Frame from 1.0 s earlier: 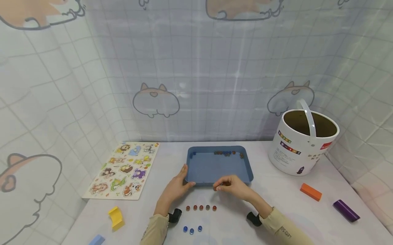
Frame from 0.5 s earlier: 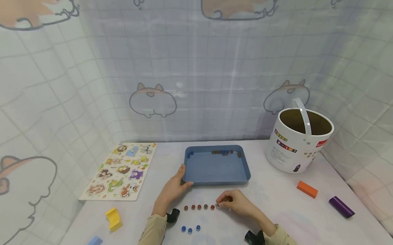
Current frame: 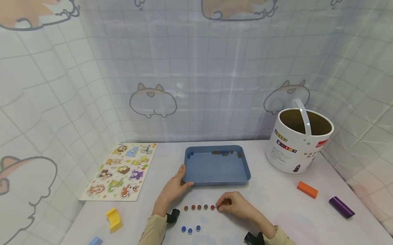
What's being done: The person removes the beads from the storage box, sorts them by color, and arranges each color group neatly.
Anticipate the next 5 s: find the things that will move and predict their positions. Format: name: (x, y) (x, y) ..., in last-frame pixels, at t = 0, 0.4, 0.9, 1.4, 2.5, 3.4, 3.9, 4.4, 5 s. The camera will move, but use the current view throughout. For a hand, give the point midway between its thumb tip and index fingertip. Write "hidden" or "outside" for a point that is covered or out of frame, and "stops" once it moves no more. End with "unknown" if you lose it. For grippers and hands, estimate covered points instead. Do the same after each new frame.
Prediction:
red bead: hidden hidden hidden hidden (225, 155) (225, 154) (224, 186) (225, 206) (226, 208)
right hand: (213, 211) (214, 195) (224, 155) (222, 145) (220, 156) (221, 155) (221, 187) (221, 209) (219, 204)

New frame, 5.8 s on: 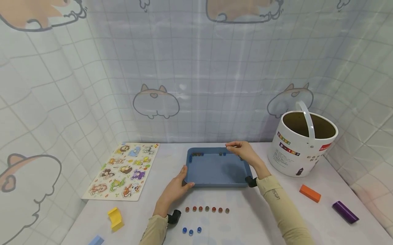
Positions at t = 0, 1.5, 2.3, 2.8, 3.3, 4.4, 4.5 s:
blue bead: hidden (221, 154) (204, 204) (205, 227) (208, 229) stops
right hand: (221, 147) (216, 152) (198, 205) (200, 231) (199, 220) (188, 155) (186, 156)

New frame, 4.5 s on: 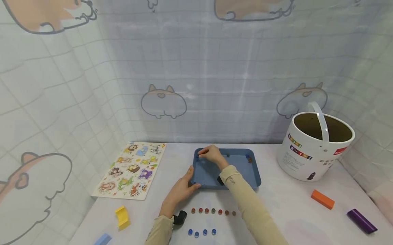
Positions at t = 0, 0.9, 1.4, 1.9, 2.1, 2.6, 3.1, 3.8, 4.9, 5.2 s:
blue bead: hidden (198, 157) (198, 159) (217, 149) (226, 162) (242, 204) (228, 224) (222, 234) stops
right hand: (193, 156) (192, 158) (191, 159) (211, 151) (221, 163) (237, 206) (223, 226) (216, 225) (190, 181) (189, 183)

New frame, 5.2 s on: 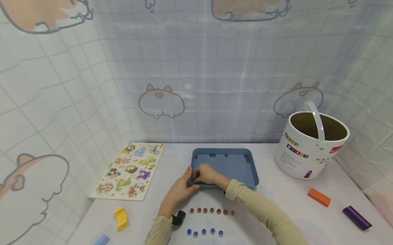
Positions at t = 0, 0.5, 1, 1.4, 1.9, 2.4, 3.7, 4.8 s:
blue bead: (195, 178) (204, 174) (223, 198) (231, 229) (229, 233) stops
right hand: (188, 183) (197, 177) (218, 203) (226, 234) (224, 231) (211, 175) (208, 156) (214, 149)

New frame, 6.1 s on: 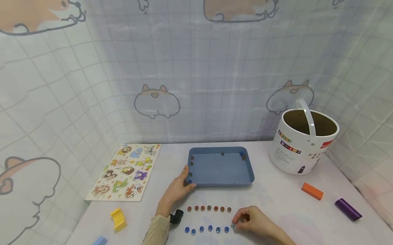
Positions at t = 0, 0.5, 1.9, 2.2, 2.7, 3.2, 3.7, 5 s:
red bead: hidden hidden hidden hidden (190, 179) (202, 173) (221, 182) (235, 209)
right hand: (229, 228) (226, 223) (187, 174) (184, 179) (184, 182) (196, 176) (216, 185) (231, 210)

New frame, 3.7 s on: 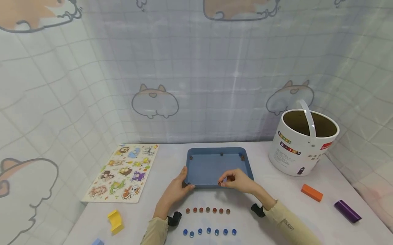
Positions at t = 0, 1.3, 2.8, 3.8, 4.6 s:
red bead: (220, 183) (234, 211) (236, 216) stops
red bead: (222, 154) (222, 154) (221, 153) (223, 148) (238, 191)
right hand: (215, 186) (230, 212) (215, 152) (218, 150) (233, 193)

